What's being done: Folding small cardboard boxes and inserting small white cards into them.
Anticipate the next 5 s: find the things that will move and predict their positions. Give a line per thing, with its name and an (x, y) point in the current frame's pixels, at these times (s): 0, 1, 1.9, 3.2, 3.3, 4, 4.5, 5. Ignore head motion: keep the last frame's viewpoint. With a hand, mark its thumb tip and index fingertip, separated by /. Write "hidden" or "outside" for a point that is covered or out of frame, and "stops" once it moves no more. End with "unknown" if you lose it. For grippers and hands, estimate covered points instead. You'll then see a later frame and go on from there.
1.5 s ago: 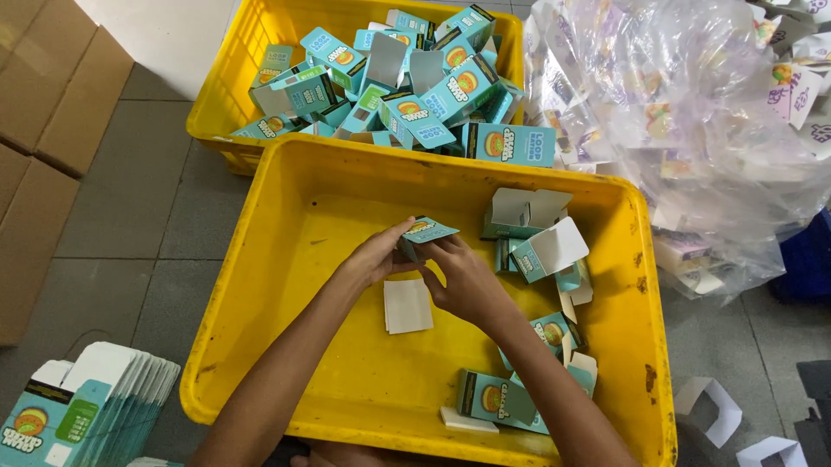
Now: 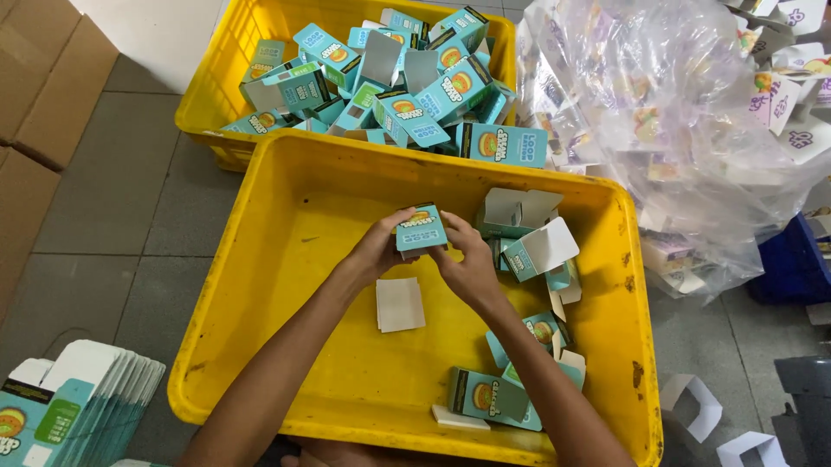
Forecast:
teal cardboard box: (421, 231) (430, 234) (453, 88) (424, 87) stops
teal cardboard box: (513, 396) (513, 396) (513, 396) (537, 408) (534, 402) (363, 166) (367, 182) (371, 183)
small white card: (400, 304) (400, 304) (400, 304) (400, 304) (400, 304) (400, 304) (413, 303) (427, 257)
left hand: (416, 202)/(418, 221) (421, 207)/(426, 231) (410, 234)/(406, 237) (388, 276)/(390, 257) (390, 275)/(393, 255) (345, 160)/(357, 168) (343, 163)/(361, 170) (351, 173)/(362, 179)
right hand: (426, 239)/(424, 229) (422, 245)/(430, 221) (448, 193)/(472, 166) (554, 385)/(524, 370) (543, 382)/(525, 372) (402, 269)/(430, 229) (424, 308)/(428, 289) (437, 254)/(434, 242)

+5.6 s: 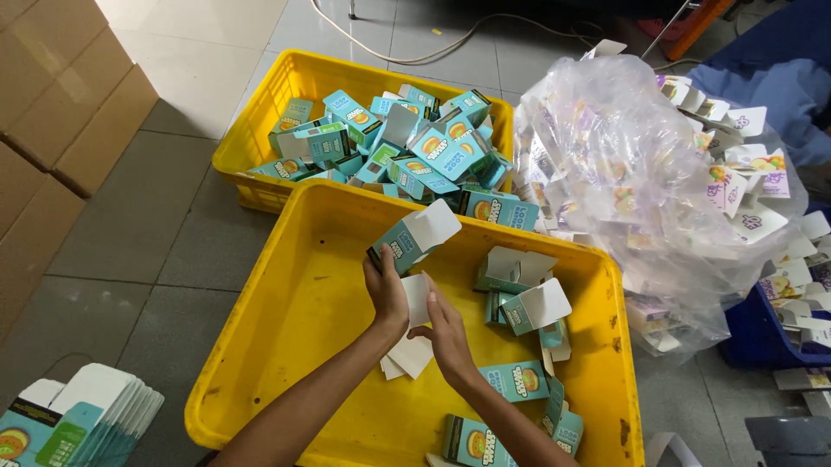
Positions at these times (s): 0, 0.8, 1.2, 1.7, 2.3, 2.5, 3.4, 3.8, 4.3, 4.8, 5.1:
teal cardboard box: (408, 241) (409, 242) (404, 234) (416, 239) (436, 252) (458, 264) (456, 284) (457, 280) (453, 282) (450, 281) (445, 279)
small white card: (415, 300) (426, 304) (446, 287) (493, 259) (492, 265) (497, 270) hidden hidden hidden hidden hidden
left hand: (386, 251)/(384, 248) (386, 244)/(380, 248) (377, 235)/(375, 241) (390, 232)/(389, 218) (413, 244)/(408, 224) (437, 264)/(430, 239) (441, 298)/(444, 272) (446, 295)/(444, 273) stops
right hand: (431, 296)/(417, 278) (426, 302)/(428, 295) (431, 304)/(444, 279) (487, 273)/(493, 253) (493, 269)/(497, 257) (483, 272)/(488, 257) (465, 295)/(464, 281) (465, 294)/(468, 282) (464, 295)/(466, 281) (463, 296)/(458, 287) (457, 297)/(452, 290)

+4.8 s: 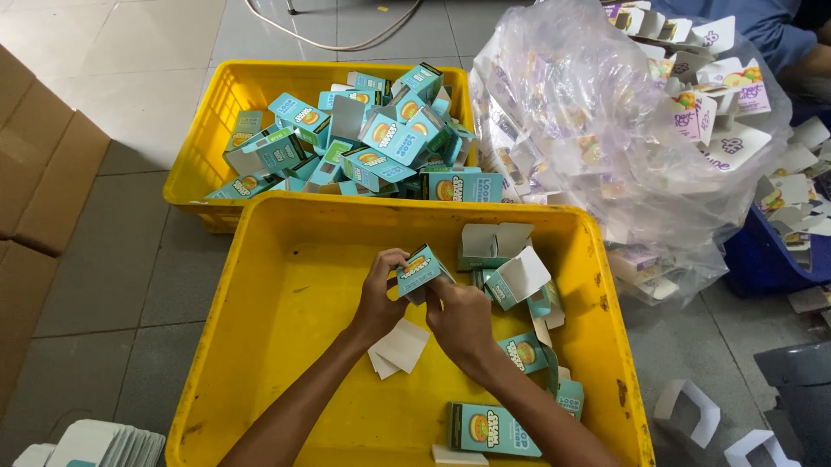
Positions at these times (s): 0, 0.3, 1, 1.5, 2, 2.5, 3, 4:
teal cardboard box: (421, 272) (415, 271) (450, 227) (448, 149) stops
teal cardboard box: (519, 353) (519, 353) (519, 353) (519, 353) (519, 353) (519, 353) (519, 353) (366, 264)
small white card: (403, 345) (403, 345) (403, 345) (403, 348) (409, 335) (440, 291) (460, 261) (437, 276)
left hand: (418, 290)/(408, 266) (418, 287)/(403, 264) (413, 296)/(387, 242) (400, 346)/(386, 323) (399, 332)/(397, 323) (404, 327)/(390, 306) (456, 334)/(453, 309) (354, 280)/(379, 260)
right hand: (429, 289)/(423, 280) (423, 291)/(417, 284) (433, 261)/(471, 217) (449, 326)/(448, 306) (421, 345)/(425, 330) (446, 297)/(445, 282) (470, 266)/(474, 236) (438, 292)/(441, 259)

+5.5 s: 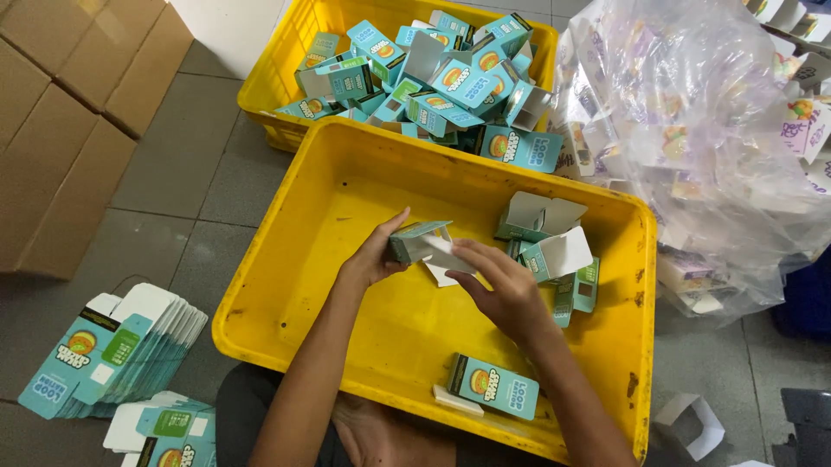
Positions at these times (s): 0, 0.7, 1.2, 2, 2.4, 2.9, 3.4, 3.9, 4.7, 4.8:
teal cardboard box: (419, 243) (435, 253) (436, 254) (423, 250) (440, 262) (445, 261) (445, 262) (430, 178) (456, 100) (456, 100)
left hand: (408, 201)/(416, 233) (428, 209)/(434, 239) (427, 212)/(434, 244) (422, 211)/(451, 230) (435, 229)/(445, 248) (436, 225)/(439, 248) (434, 226)/(435, 247) (392, 183)/(400, 184) (435, 265)/(411, 240) (430, 278)/(418, 249)
right hand: (453, 270)/(452, 245) (432, 284)/(425, 272) (421, 295)/(419, 266) (442, 263)/(445, 247) (446, 271)/(459, 243) (449, 278)/(448, 253) (452, 274)/(441, 255) (519, 230)/(502, 229) (485, 316)/(500, 298) (485, 312)/(497, 297)

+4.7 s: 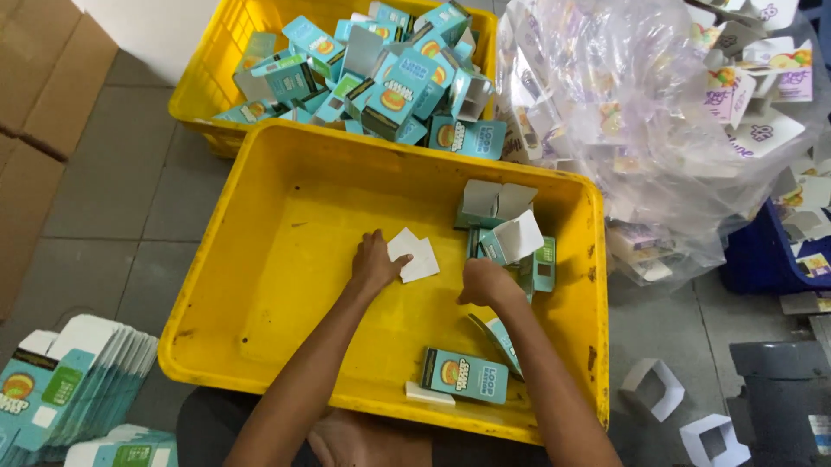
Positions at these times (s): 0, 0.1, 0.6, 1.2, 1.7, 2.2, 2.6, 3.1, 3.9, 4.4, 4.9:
teal cardboard box: (465, 375) (465, 375) (465, 375) (465, 375) (476, 377) (391, 296) (357, 256) (354, 242) (364, 251) (374, 258) (383, 257)
small white card: (408, 250) (409, 255) (409, 220) (426, 221) (446, 207) (440, 197) (428, 208) (400, 238) (380, 255) hidden hidden
left hand: (405, 259)/(380, 235) (401, 271)/(388, 244) (408, 235)/(403, 229) (424, 236)/(414, 247) (451, 399)/(458, 354) (371, 309)/(376, 276) (346, 285)/(338, 214) (340, 220)/(356, 218) (354, 223)/(362, 229) (363, 230)/(373, 234) (363, 234)/(379, 228)
right hand: (458, 304)/(472, 285) (457, 301)/(468, 285) (442, 246)/(454, 231) (436, 230)/(438, 221) (455, 221)/(469, 190) (465, 210)/(459, 198) (454, 218)/(450, 204) (427, 247)/(430, 225) (408, 257)/(388, 246) (401, 266)/(389, 259) (409, 268)/(403, 248)

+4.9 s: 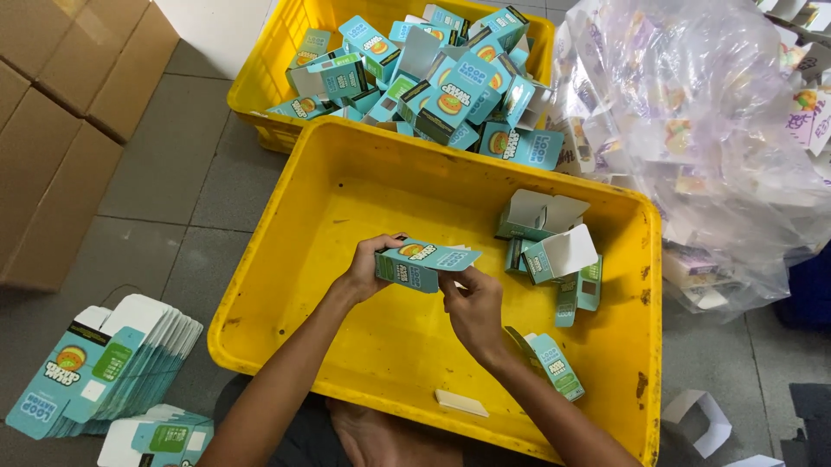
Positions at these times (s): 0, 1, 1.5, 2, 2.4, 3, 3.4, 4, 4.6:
teal cardboard box: (418, 265) (425, 269) (424, 246) (363, 50) (395, 73) stops
teal cardboard box: (552, 365) (552, 365) (552, 365) (552, 365) (552, 365) (520, 346) (437, 260) (415, 225) (399, 241)
small white card: (452, 269) (452, 269) (452, 269) (452, 269) (452, 269) (452, 269) (453, 270) (454, 271) (499, 234)
left hand: (398, 240)/(413, 235) (401, 241)/(412, 231) (398, 231)/(407, 223) (404, 112)/(387, 85) (439, 125)/(438, 97) (465, 305)/(460, 266) (424, 281)/(424, 250) (421, 233)/(402, 212) (409, 210)/(395, 216)
right hand: (445, 277)/(441, 257) (453, 303)/(432, 276) (472, 261)/(446, 250) (464, 266)/(457, 263) (460, 294)/(461, 288) (513, 324)/(523, 317) (457, 264)/(454, 251) (457, 281)/(473, 274) (506, 238)/(511, 218)

